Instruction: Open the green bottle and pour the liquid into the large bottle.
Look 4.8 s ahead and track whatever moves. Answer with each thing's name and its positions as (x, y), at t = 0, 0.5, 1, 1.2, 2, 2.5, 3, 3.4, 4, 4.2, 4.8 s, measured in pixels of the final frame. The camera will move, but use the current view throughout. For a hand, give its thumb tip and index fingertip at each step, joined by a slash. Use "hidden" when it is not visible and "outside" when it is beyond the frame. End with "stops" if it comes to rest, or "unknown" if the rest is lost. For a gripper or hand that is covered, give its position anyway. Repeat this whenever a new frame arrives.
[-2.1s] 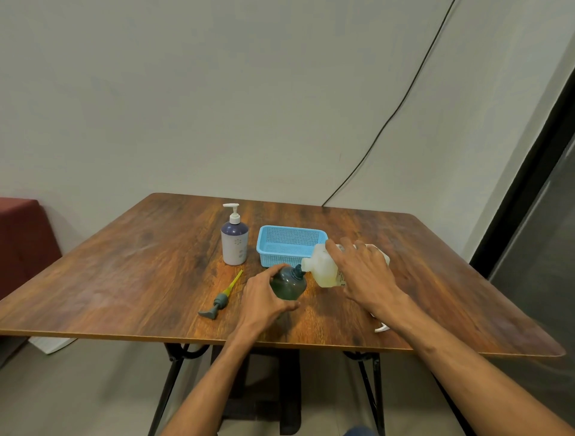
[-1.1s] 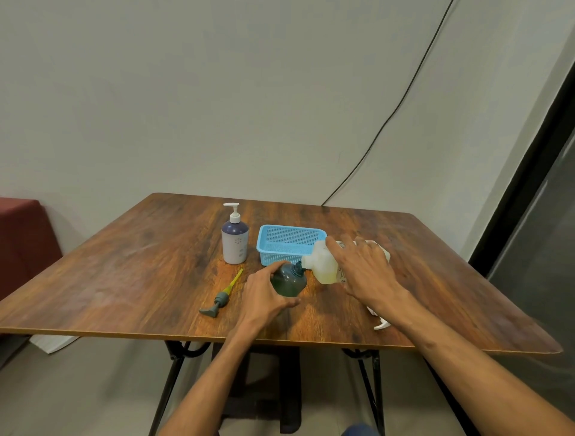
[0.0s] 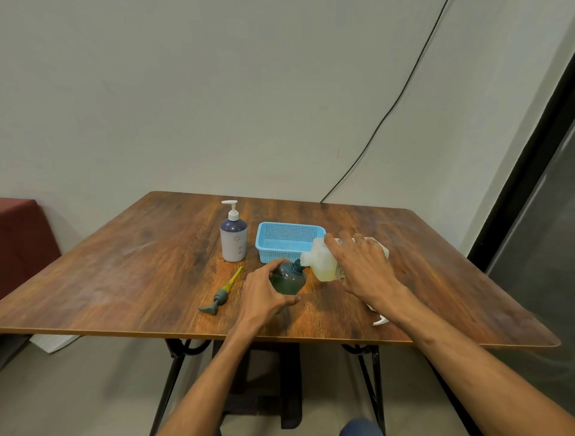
green translucent bottle: (286, 281) (286, 281) (285, 281) (285, 281) (285, 281) (286, 282) (287, 282) (287, 282) (284, 282) (279, 280) (273, 276)
large white plastic bottle: (341, 260) (342, 260) (342, 259) (342, 259) (341, 259) (341, 259) (342, 259) (343, 260) (334, 267) (336, 266) (340, 272)
left hand: (302, 296)/(285, 258) (302, 296)/(284, 258) (302, 296)/(284, 258) (302, 296)/(284, 257) (303, 296)/(283, 257) (303, 297)/(285, 258) (304, 297)/(285, 258) (303, 297)/(285, 259) (303, 292)/(281, 256) (298, 289)/(278, 257) (294, 282)/(268, 256)
right hand: (340, 277)/(327, 234) (340, 277)/(327, 234) (339, 277)/(327, 234) (338, 275)/(327, 233) (339, 275)/(326, 232) (340, 275)/(327, 233) (341, 275)/(327, 233) (341, 277)/(328, 234) (329, 284)/(328, 236) (327, 286)/(333, 243) (321, 287)/(341, 254)

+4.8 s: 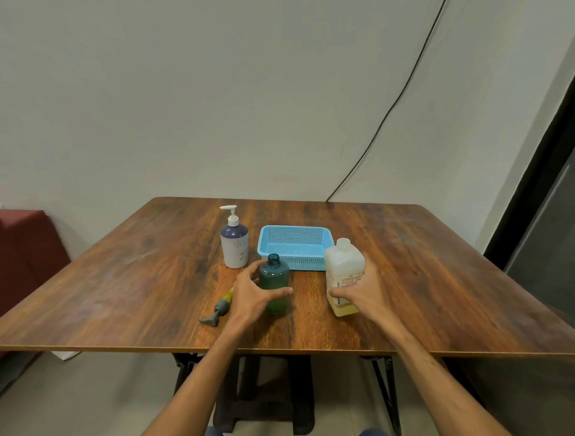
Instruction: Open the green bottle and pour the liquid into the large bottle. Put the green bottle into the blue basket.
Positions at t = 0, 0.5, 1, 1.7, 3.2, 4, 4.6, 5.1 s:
dark green pump with yellow tube: (222, 306) (222, 306) (222, 306) (222, 305) (246, 219) (271, 243) (275, 257) (276, 258)
left hand: (295, 290)/(269, 262) (297, 292)/(269, 265) (301, 297)/(274, 265) (233, 307)/(220, 288) (259, 223)/(250, 214) (280, 252)/(272, 250) (285, 265)/(276, 248) (293, 267)/(272, 252)
right hand: (325, 295)/(346, 258) (327, 295)/(351, 263) (326, 299)/(356, 260) (278, 300)/(295, 280) (259, 303)/(288, 275) stops

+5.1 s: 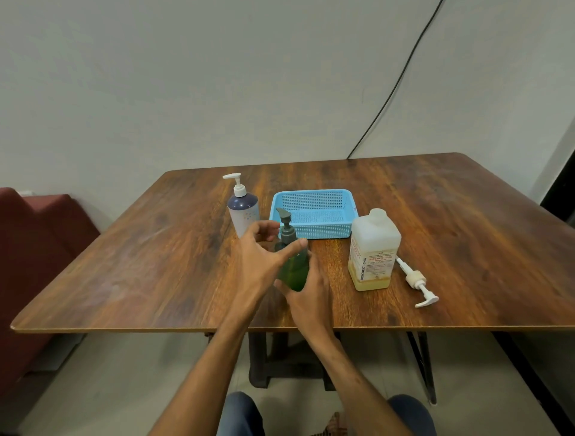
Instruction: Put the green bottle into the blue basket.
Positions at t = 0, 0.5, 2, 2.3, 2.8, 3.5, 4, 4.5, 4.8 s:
left hand: (304, 240)/(280, 225) (284, 238)/(285, 218) (291, 239)/(289, 226) (300, 238)/(285, 227) (301, 242)/(284, 224) (292, 241)/(287, 226) stops
right hand: (272, 279)/(302, 248) (273, 280)/(300, 248) (285, 280)/(302, 248) stops

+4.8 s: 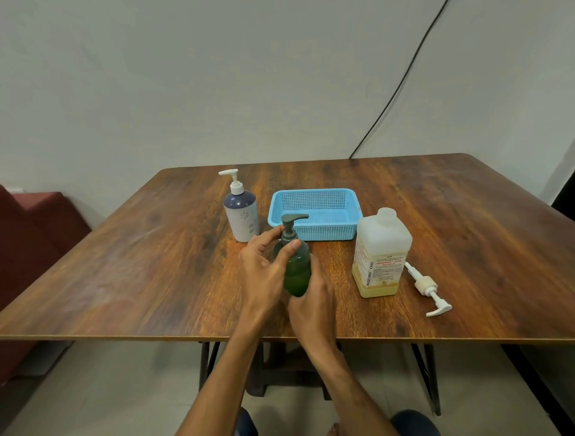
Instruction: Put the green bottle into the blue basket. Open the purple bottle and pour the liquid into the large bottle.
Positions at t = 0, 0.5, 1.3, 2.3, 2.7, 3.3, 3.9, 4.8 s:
green translucent bottle: (295, 268) (294, 268) (290, 268) (291, 202) stops
dark green pump with yellow tube: (289, 230) (289, 230) (288, 234) (294, 176) (291, 182) stops
purple bottle with pale label: (242, 217) (242, 217) (242, 217) (242, 217) (242, 217) (242, 217) (243, 216) (278, 268)
white pump with thin tube: (236, 185) (236, 185) (236, 185) (236, 185) (236, 185) (236, 185) (236, 186) (271, 229)
left hand: (294, 240)/(285, 222) (299, 237)/(291, 224) (258, 242)/(255, 223) (232, 234)/(230, 219) (234, 239)/(232, 224) (233, 238)/(229, 222) (260, 214)/(223, 191) (294, 271)/(264, 232)
right hand: (280, 284)/(303, 249) (271, 283)/(302, 247) (275, 284)/(293, 242) (272, 207)/(304, 188) (269, 214)/(302, 190) (279, 213)/(307, 187) (270, 239)/(278, 217) (294, 286)/(310, 246)

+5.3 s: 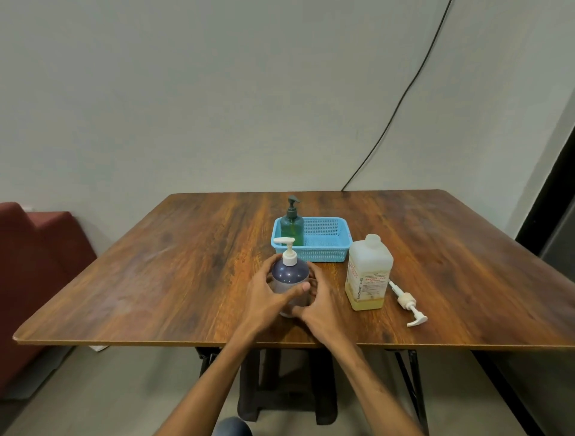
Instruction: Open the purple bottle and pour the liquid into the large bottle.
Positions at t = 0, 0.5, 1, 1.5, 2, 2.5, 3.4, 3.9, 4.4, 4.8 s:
white pump with thin tube: (289, 255) (289, 255) (290, 254) (289, 254) (289, 252) (289, 251) (235, 211) (231, 287) (233, 297) (231, 295)
left hand: (310, 287)/(284, 255) (287, 258)/(289, 245) (289, 257)/(293, 243) (289, 256)/(293, 246) (293, 256)/(291, 243) (291, 254)/(290, 241) (242, 214)/(229, 203) (237, 288)/(229, 283) (242, 298)/(236, 290) (245, 301)/(230, 286)

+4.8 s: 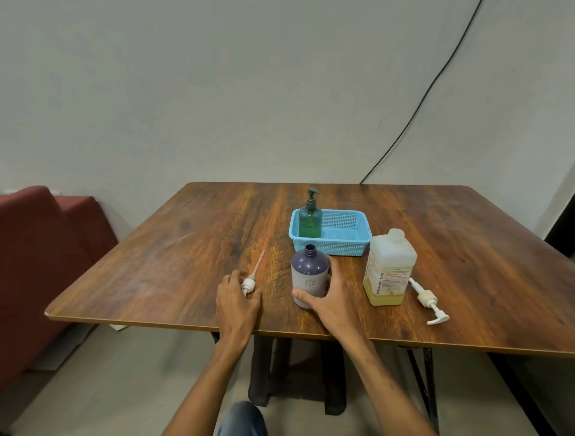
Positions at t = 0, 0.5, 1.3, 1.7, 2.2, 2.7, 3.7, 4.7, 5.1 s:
large white plastic bottle: (389, 268) (389, 268) (389, 268) (391, 268) (386, 266) (389, 253) (397, 248) (404, 245) (403, 244)
purple bottle with pale label: (309, 278) (309, 278) (310, 278) (310, 273) (319, 272) (330, 270) (337, 270) stops
white pump with thin tube: (249, 284) (242, 283) (235, 283) stops
left hand: (263, 290)/(248, 275) (260, 290)/(242, 271) (308, 285)/(279, 255) (344, 289)/(293, 252) (346, 282)/(308, 250) (353, 283)/(323, 248) (357, 281)/(325, 248) stops
right hand: (291, 291)/(319, 254) (292, 293)/(324, 252) (359, 275)/(384, 257) (369, 275)/(418, 249) (365, 278)/(393, 248) (379, 275)/(386, 227) (399, 279)/(390, 228) (398, 272)/(391, 225) (396, 266)/(387, 221)

